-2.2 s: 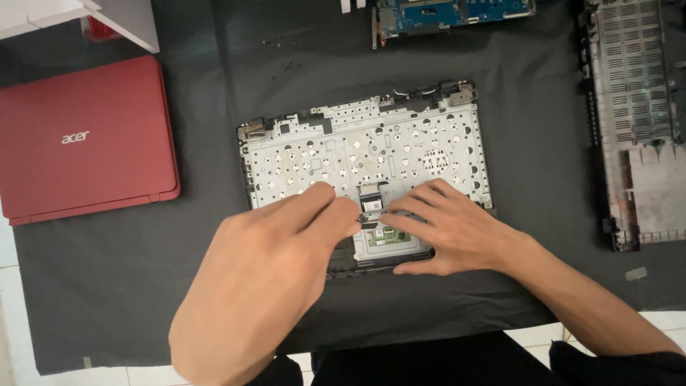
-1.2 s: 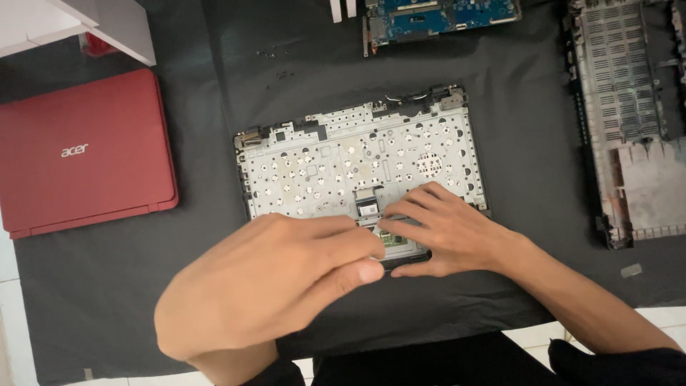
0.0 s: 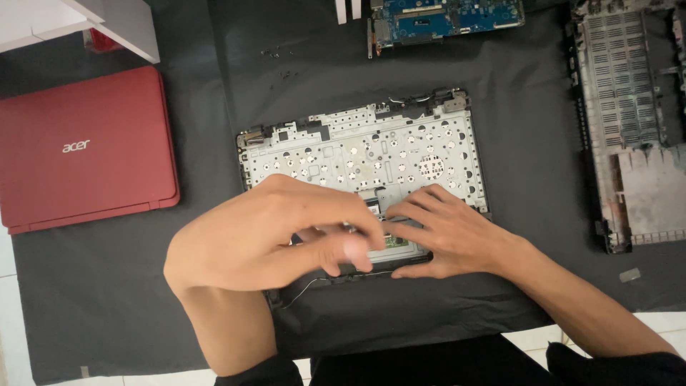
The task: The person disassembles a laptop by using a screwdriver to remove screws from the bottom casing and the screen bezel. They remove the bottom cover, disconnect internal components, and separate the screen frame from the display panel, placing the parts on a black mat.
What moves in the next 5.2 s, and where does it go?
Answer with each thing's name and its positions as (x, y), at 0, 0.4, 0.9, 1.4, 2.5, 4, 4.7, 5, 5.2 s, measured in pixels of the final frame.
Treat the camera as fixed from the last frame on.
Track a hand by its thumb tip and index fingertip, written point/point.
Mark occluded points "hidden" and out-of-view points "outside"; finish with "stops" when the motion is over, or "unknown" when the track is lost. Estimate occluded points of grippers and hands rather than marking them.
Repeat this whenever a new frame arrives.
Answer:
black screwdriver with blue cap: hidden (354, 244) hidden hidden (350, 239) (330, 224) (96, 180) (74, 196) (51, 182)
left hand: (363, 258)/(369, 249) (366, 273)/(359, 244) (368, 249)/(377, 238) (362, 260)/(375, 247) (360, 267)/(366, 238) (331, 238)/(348, 218) outside/(7, 177) outside outside
right hand: (396, 277)/(389, 229) (396, 275)/(388, 228) (396, 276)/(389, 230) (396, 276)/(387, 228) (397, 277)/(388, 231) (393, 252)/(385, 214) (292, 87)/(291, 81) (273, 64)/(268, 62) (288, 71)/(272, 50)

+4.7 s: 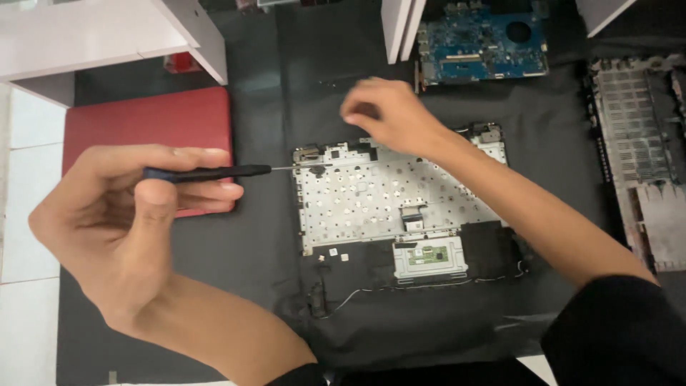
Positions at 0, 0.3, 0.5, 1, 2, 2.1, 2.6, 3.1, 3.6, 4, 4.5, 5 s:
black screwdriver with blue cap: (220, 173) (192, 185) (176, 173) (222, 178) (281, 219) stops
silver touchpad module with green circuit board: (429, 257) (429, 257) (429, 257) (429, 257) (429, 257) (429, 257) (429, 257) (429, 257) (438, 256) (441, 254) (491, 69) (480, 47)
left hand: (166, 171)/(180, 158) (122, 185)/(145, 170) (106, 186)/(132, 172) (204, 227)/(207, 207) (281, 284)/(285, 263) (310, 287)/(304, 266) (393, 296)/(387, 267) (425, 268)/(417, 229) (430, 262)/(414, 217) (419, 254)/(415, 226) (406, 197)/(406, 177) (411, 198)/(411, 178)
right hand: (351, 120)/(350, 115) (329, 101)/(326, 99) (347, 106)/(336, 89) (423, 294)/(416, 254) (438, 295)/(433, 268) (441, 295)/(433, 268) (450, 297)/(438, 268) (448, 296)/(436, 218) (448, 299)/(430, 216) (449, 263)/(448, 244) (509, 56)/(511, 44) (494, 47)/(503, 18)

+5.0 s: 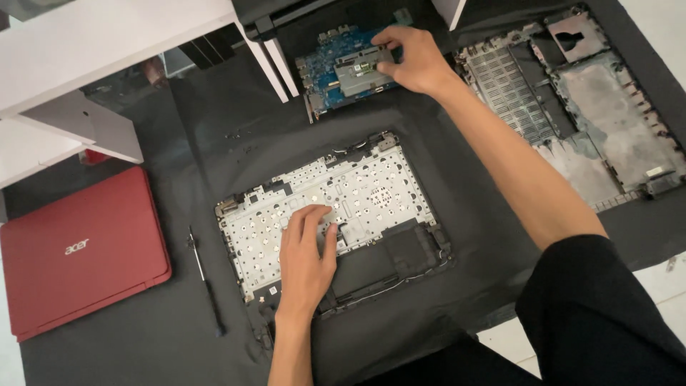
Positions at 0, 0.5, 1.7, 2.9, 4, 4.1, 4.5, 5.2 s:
silver touchpad module with green circuit board: (364, 71) (349, 94) stops
laptop top case with silver keyboard backplate: (339, 228) (339, 228) (339, 228) (341, 236) (313, 205) (312, 203) (305, 195) (282, 173)
left hand: (332, 227)/(327, 209) (247, 247)/(225, 236) (365, 322)/(353, 301) (381, 336)/(369, 300) (380, 336)/(368, 295) stops
right hand: (380, 66)/(377, 41) (395, 171)/(401, 139) (392, 319)/(379, 291) (393, 302)/(371, 278) (342, 227)/(325, 201) (338, 223)/(321, 197) (329, 205)/(311, 183) (301, 151)/(301, 135)

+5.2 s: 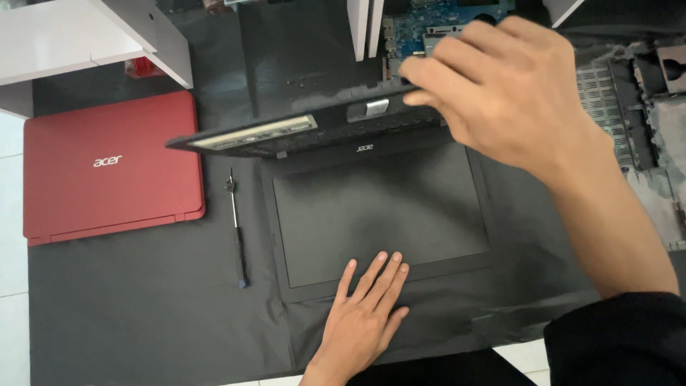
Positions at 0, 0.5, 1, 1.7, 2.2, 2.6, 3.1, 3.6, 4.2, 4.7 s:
laptop top case with silver keyboard backplate: (359, 120) (388, 178) (386, 208) (379, 204) stops
pair of black speakers joined by white cable: (396, 276) (396, 276) (396, 276) (396, 276) (382, 283) (382, 283) (376, 281) (384, 290) (447, 215) (480, 117)
left hand: (407, 310)/(404, 266) (406, 311)/(404, 267) (402, 315)/(401, 282) (324, 238)/(297, 215) (314, 241)/(309, 237) (337, 257)/(335, 235) (321, 280)/(323, 271) (337, 286)/(342, 287) (396, 199)/(390, 195) (445, 123)/(439, 129)
right hand: (407, 94)/(419, 73) (428, 231)/(427, 195) (423, 289)/(415, 259) (411, 290)/(413, 270) (409, 290)/(410, 268) (404, 292)/(399, 271) (401, 290)/(400, 269) (410, 291)/(412, 283) (529, 216)/(531, 212) (456, 144)/(437, 133)

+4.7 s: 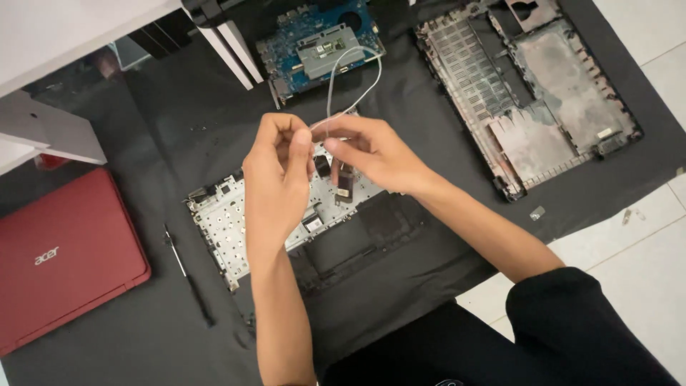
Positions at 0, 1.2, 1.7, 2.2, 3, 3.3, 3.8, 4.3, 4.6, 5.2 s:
pair of black speakers joined by white cable: (343, 113) (307, 40) stops
left hand: (304, 130)/(304, 136) (211, 146)/(213, 146) (188, 206)/(176, 200) (178, 230)/(171, 226) (173, 196)/(177, 190) (182, 192)/(182, 190) stops
right hand: (328, 143)/(311, 138) (340, 43)/(327, 12) (351, 134)/(348, 104) (368, 143)/(372, 113) (350, 115)/(343, 101) (349, 113)/(343, 107) (347, 111)/(343, 107) (347, 108)/(346, 106) (341, 106)/(342, 103) (339, 98)/(349, 96)

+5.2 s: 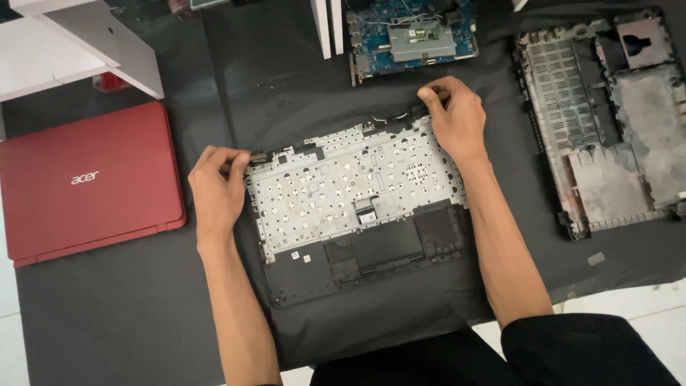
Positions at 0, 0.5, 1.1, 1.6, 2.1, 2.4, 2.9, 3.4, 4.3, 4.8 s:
left hand: (245, 154)/(244, 152) (244, 156)/(242, 152) (253, 159)/(249, 149) (249, 146)/(245, 149) (251, 141)/(247, 142) (255, 137)/(250, 137) (253, 139)/(238, 134) (254, 137)/(232, 129) (251, 130)/(232, 129) (251, 127)/(240, 127)
right hand: (421, 90)/(429, 90) (420, 95)/(429, 94) (419, 94)/(430, 94) (419, 93)/(430, 94) (421, 93)/(429, 93) (421, 93)/(430, 93) (421, 92)/(430, 93) (422, 90)/(431, 90) (410, 79)/(419, 84) (409, 76)/(416, 80)

